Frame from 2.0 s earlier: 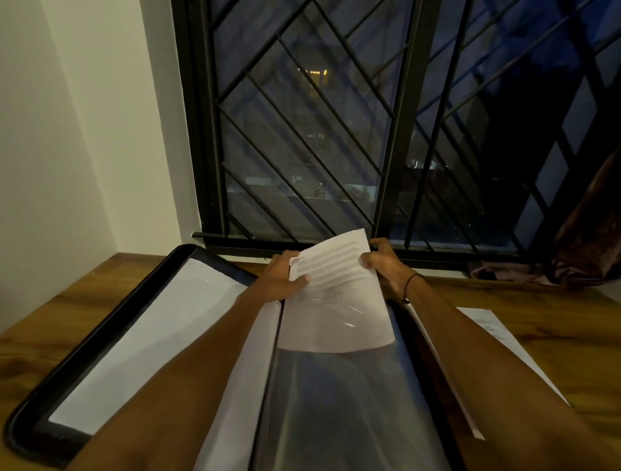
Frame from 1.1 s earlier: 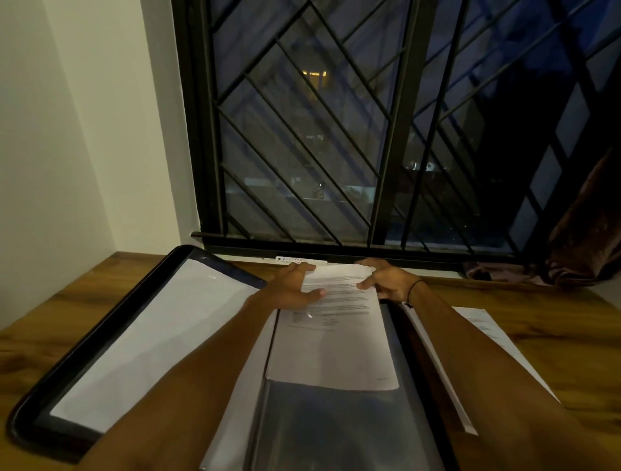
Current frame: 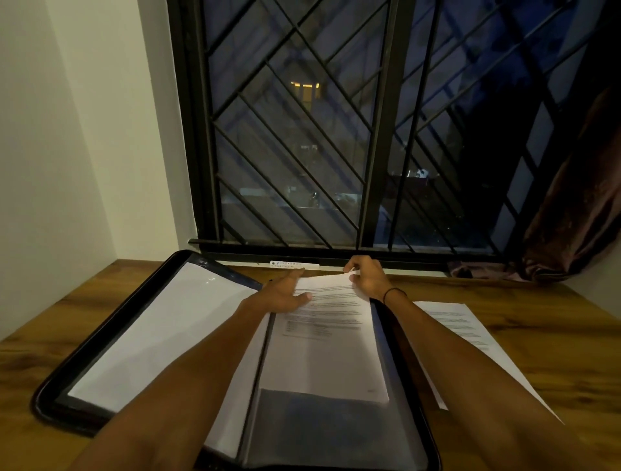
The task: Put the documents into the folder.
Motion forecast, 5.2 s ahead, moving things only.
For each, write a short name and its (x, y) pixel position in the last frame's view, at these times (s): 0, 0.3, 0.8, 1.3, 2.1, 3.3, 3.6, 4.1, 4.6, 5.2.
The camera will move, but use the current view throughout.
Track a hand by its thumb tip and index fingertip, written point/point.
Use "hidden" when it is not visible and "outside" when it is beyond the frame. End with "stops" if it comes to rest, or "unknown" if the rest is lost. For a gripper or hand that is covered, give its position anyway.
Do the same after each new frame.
white printed document: (325, 335) (322, 344) (320, 354) (319, 367) (321, 366) (318, 356) (242, 337) (204, 354) (175, 343) (175, 343)
white printed document: (472, 345) (472, 345) (472, 345) (472, 345) (472, 345) (472, 345) (472, 345) (472, 345) (472, 345) (445, 352)
left hand: (314, 298)/(307, 272) (307, 288)/(299, 282) (305, 285)/(298, 294) (303, 293)/(293, 300) (319, 289)/(316, 288) (290, 263)/(285, 282) (245, 232)/(246, 260) (207, 298)/(203, 251) (329, 292)/(328, 296) (411, 320)/(401, 335)
right hand: (352, 277)/(346, 274) (348, 286)/(340, 285) (351, 283)/(343, 287) (339, 294)/(342, 298) (350, 296)/(351, 294) (353, 269)/(321, 298) (305, 256)/(260, 299) (232, 310)/(232, 318) (338, 292)/(340, 293) (455, 325)/(475, 323)

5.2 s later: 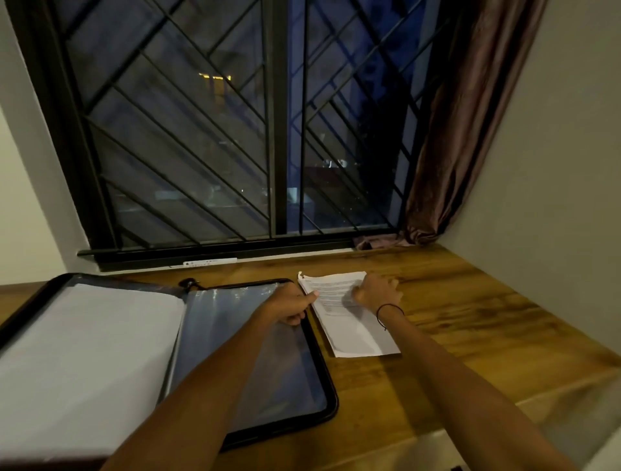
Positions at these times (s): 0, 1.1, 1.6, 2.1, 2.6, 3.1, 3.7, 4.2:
white printed document: (349, 314) (250, 282) (254, 287) (258, 292) (241, 273) (239, 268) (298, 244) (296, 238)
left hand: (316, 292)/(309, 307) (234, 235)/(257, 249) unknown
right hand: (352, 289)/(368, 285) (268, 253)/(275, 254) unknown

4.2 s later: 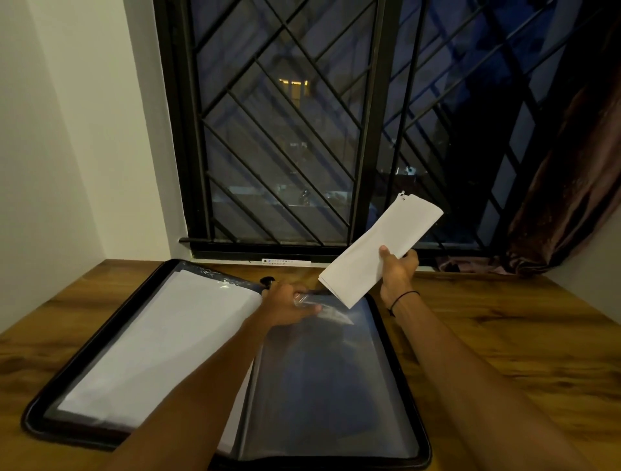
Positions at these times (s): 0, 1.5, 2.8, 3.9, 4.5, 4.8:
white printed document: (380, 251) (346, 222) (313, 269) (310, 297) (315, 310) (317, 313)
left hand: (320, 304)/(309, 292) (315, 307)/(307, 291) (301, 272)/(299, 271) (333, 288)/(331, 283) (336, 286)/(333, 282) (338, 286)/(335, 282)
right hand: (380, 249)/(393, 245) (348, 231)/(363, 223) (316, 247)/(314, 265) (338, 288)/(334, 280) (341, 288)/(335, 264) (341, 286)/(339, 264)

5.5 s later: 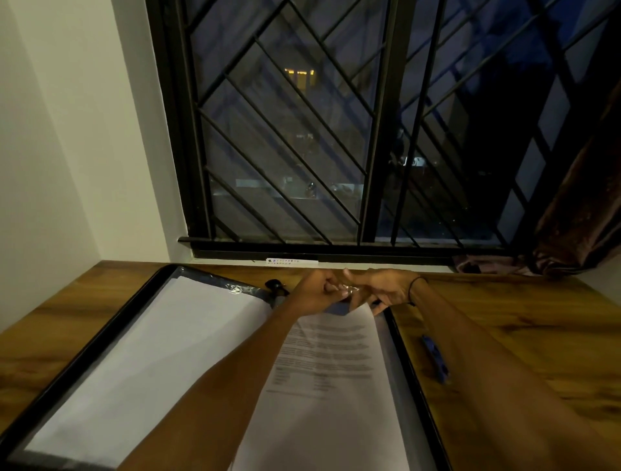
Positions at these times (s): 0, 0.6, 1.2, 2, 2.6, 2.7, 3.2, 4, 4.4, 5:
black zippered document folder: (254, 384) (254, 384) (259, 383) (268, 363) (258, 352) (258, 353) (258, 354) (272, 342) (279, 343) (279, 343)
white printed document: (160, 361) (160, 361) (191, 351) hidden hidden hidden hidden hidden hidden hidden
white printed document: (325, 388) (327, 407) (327, 407) (327, 407) hidden hidden hidden hidden hidden hidden
left hand: (344, 294)/(341, 290) (266, 289)/(266, 285) (171, 274)/(159, 258) (298, 242)/(302, 224) (326, 310)/(314, 301) (309, 302)/(301, 289) (282, 293)/(289, 287) (258, 276)/(262, 253) (266, 271)/(271, 263) (264, 263)/(262, 260)
right hand: (340, 272)/(341, 296) (358, 319)/(359, 298) (353, 312)/(359, 304) (343, 315)/(355, 305) (355, 304)/(350, 305) (359, 290)/(349, 294) (328, 286)/(324, 281) (281, 273)/(280, 271) (276, 269)/(272, 265) (283, 266)/(281, 267)

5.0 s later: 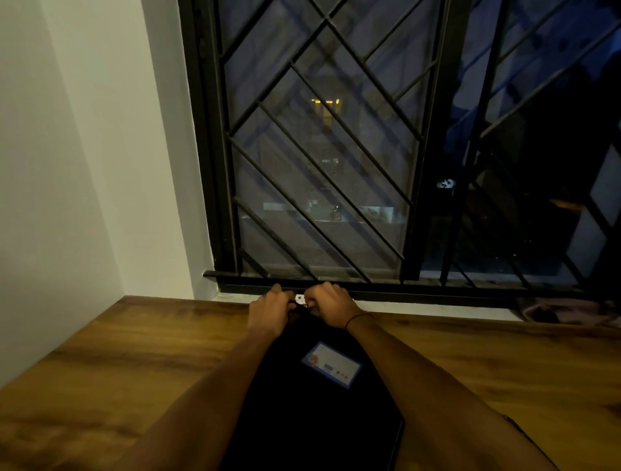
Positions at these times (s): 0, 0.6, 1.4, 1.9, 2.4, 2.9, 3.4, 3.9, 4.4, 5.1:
black zippered document folder: (310, 403) (295, 402) (300, 437) (283, 438) (288, 445) (294, 432) (308, 441) (315, 453) (316, 455) (302, 433)
left hand: (294, 304)/(292, 300) (254, 307)/(244, 305) (312, 366)/(310, 336) (282, 413)/(295, 359) (283, 402)/(285, 351) (289, 395)/(273, 349) (292, 388)/(266, 352) (292, 397)/(260, 361) (292, 398)/(259, 363) (289, 398)/(256, 357)
right hand: (316, 308)/(314, 310) (397, 331)/(391, 339) (404, 375)/(402, 383) (395, 366)/(393, 375) (394, 432)/(396, 442) (399, 438)/(401, 452) outside outside outside (348, 448)/(376, 433)

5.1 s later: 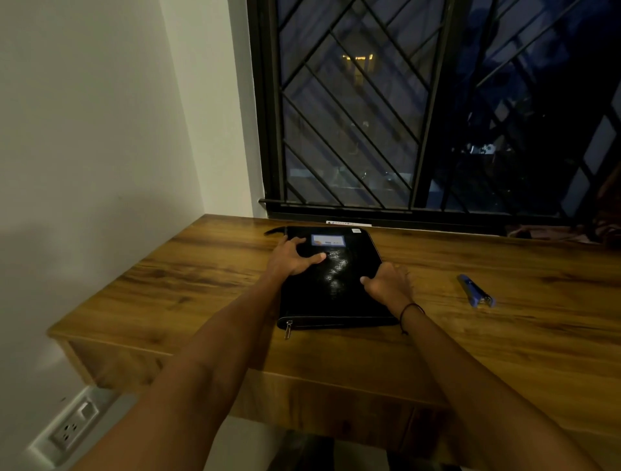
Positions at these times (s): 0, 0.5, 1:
black zippered document folder: (332, 276) (259, 260) (210, 247)
left hand: (325, 255)/(303, 240) (265, 253)/(246, 248) (209, 244)/(197, 236)
right hand: (359, 279)/(377, 277) (295, 270)/(299, 261) (243, 259)/(248, 246)

